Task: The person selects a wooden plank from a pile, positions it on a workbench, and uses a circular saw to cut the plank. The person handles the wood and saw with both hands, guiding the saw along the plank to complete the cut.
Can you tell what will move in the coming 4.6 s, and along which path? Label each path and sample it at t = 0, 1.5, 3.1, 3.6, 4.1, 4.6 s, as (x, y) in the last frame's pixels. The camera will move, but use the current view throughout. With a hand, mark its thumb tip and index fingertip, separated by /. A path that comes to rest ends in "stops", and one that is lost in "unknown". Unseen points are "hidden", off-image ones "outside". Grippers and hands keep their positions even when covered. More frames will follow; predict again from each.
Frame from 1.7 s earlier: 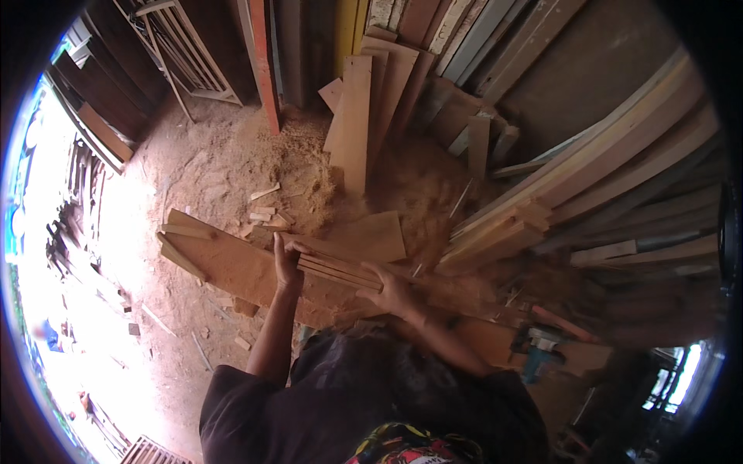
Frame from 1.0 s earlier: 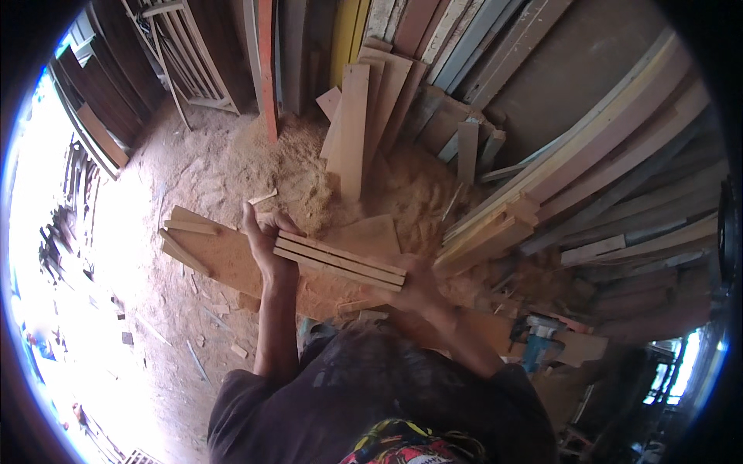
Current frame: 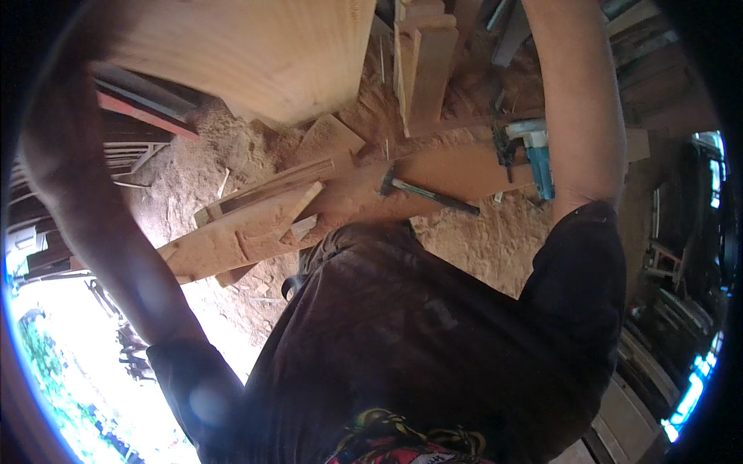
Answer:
bundle of three wooden boards: (255, 52) (419, 69) stops
narrow wooden plank: (238, 83) (238, 83) (238, 83) (243, 70) (226, 93) (271, 133)

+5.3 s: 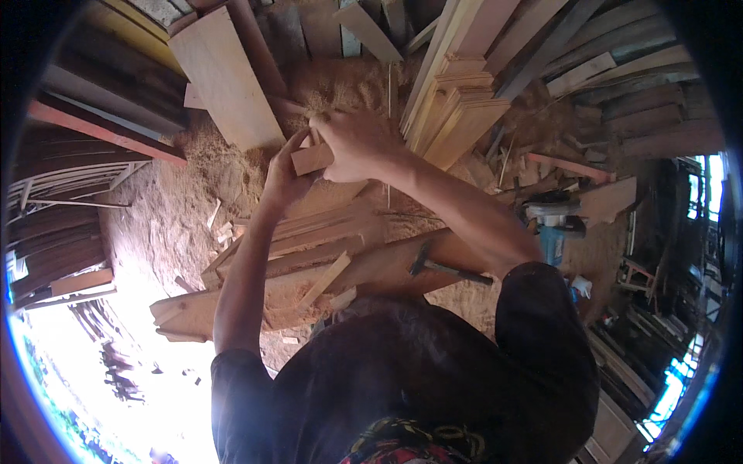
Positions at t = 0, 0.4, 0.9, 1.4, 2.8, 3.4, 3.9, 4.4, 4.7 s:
narrow wooden plank: (311, 157) (383, 108) (400, 113) stops
wide pale wooden plank: (232, 81) (232, 81) (232, 81) (232, 81) (208, 88) (201, 101) (215, 150) (269, 191) (274, 199)
left hand: (322, 168)/(309, 127) (365, 113)/(348, 70) (295, 242)/(279, 226) (265, 261)/(250, 251) (269, 265)/(263, 266) (267, 264)/(260, 265) (258, 254)/(248, 250) (246, 224)/(249, 197) (254, 238)/(260, 212)
right hand: (331, 166)/(320, 130) (386, 104)/(410, 72) (428, 96)/(452, 63) (430, 86)/(446, 52) (209, 22)/(195, 2) (233, 56)/(215, 22) (266, 172)/(243, 121) (293, 244)/(285, 213) (298, 234)/(305, 234)

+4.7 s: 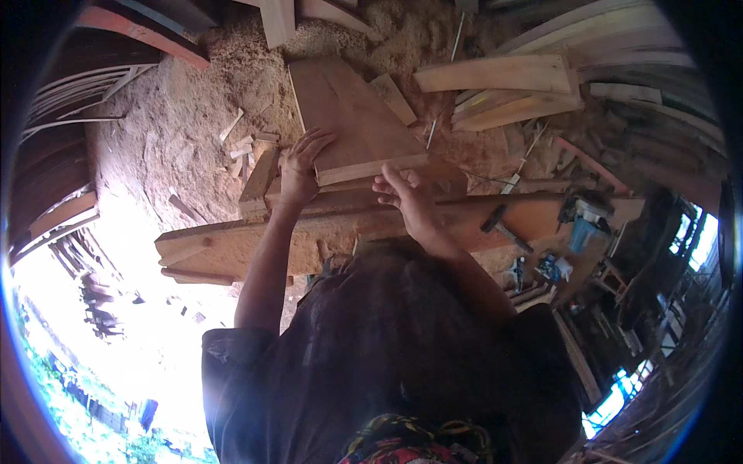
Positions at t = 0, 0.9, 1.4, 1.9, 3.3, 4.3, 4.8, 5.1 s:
wide pale wooden plank: (354, 122) (372, 129) (482, 255) (547, 372) (338, 404) (338, 242) (330, 220) (336, 217)
left hand: (315, 162)/(333, 133) (395, 135)/(349, 69) (456, 225)/(415, 144) (550, 447)/outside unknown
right hand: (384, 169)/(382, 169) (427, 155)/(433, 119) (523, 254)/(537, 209) (513, 236)/(530, 184) (361, 317)/(371, 279) (392, 219)/(387, 198) (384, 238)/(386, 200) (388, 237)/(390, 198)

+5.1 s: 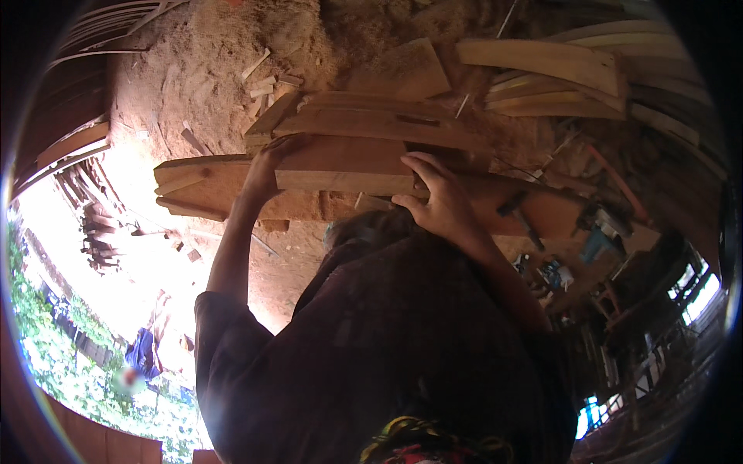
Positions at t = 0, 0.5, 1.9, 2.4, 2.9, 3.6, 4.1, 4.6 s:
wide pale wooden plank: (346, 166) (333, 153) (353, 159) (371, 162) (347, 157) (347, 159) (346, 162) (329, 171)
medium-width wooden plank: (297, 21) (297, 21) (297, 21) (297, 21) (297, 21) outside outside (465, 87)
left hand: (305, 171)/(307, 136) (292, 169)/(261, 143) (298, 172)/(288, 158) (371, 144)/(362, 131) (377, 187)/(379, 164) (367, 191)/(373, 161) (359, 151)/(351, 142) (466, 157)/(475, 109)
right hand: (397, 196)/(407, 155) (459, 196)/(466, 179) (472, 167)/(478, 166) (496, 107)/(498, 110) unknown

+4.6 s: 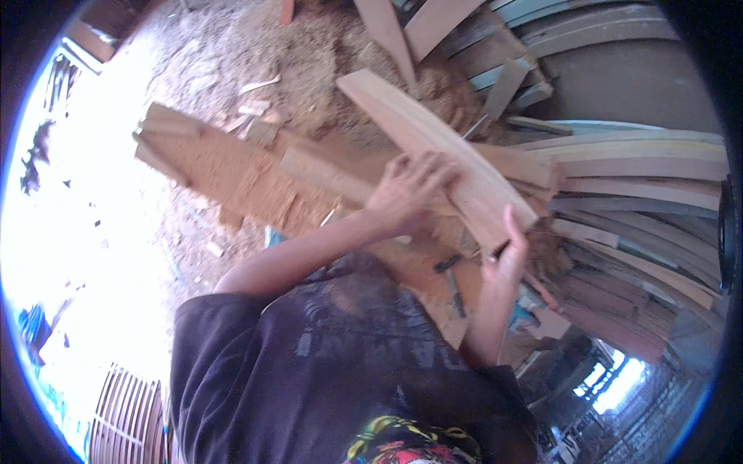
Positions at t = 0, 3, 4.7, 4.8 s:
medium-width wooden plank: (441, 157) (474, 245) (424, 198) (420, 201)
right hand: (512, 207)/(503, 202) (430, 245)/(444, 229) (399, 216)/(406, 201) (402, 221)/(407, 204)

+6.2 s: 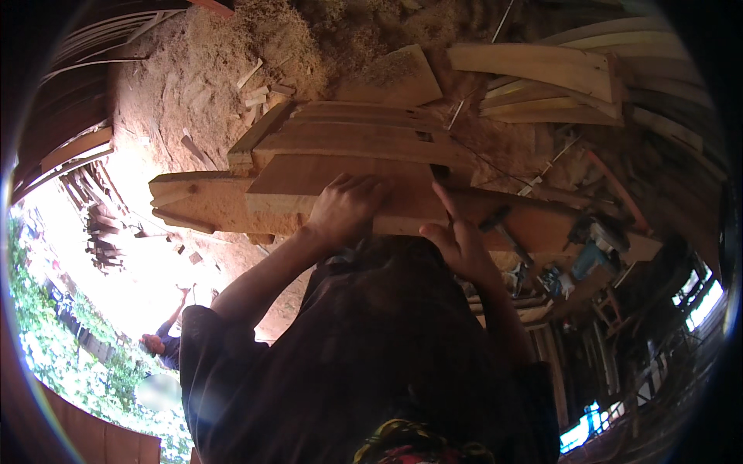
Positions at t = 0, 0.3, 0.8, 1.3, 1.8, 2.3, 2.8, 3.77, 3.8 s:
short wooden stick: (390, 218) (390, 218) (390, 218) (390, 218) (363, 206) (436, 239) (437, 266) (437, 195) (437, 192)
left hand: (375, 214)/(388, 183) (377, 212)/(387, 184) (348, 189)/(345, 151) (326, 209)/(322, 191) (327, 206)/(320, 187) (343, 223)/(342, 199) (399, 226)/(419, 207) (365, 170)/(369, 146) (364, 168)/(369, 145)
right hand: (422, 229)/(439, 184) (420, 209)/(433, 174) (424, 190)/(445, 156) (412, 225)/(419, 208) (389, 199)/(381, 180) (422, 220)/(435, 211) (452, 272)/(460, 259) (428, 211)/(445, 203) (427, 208)/(443, 200)

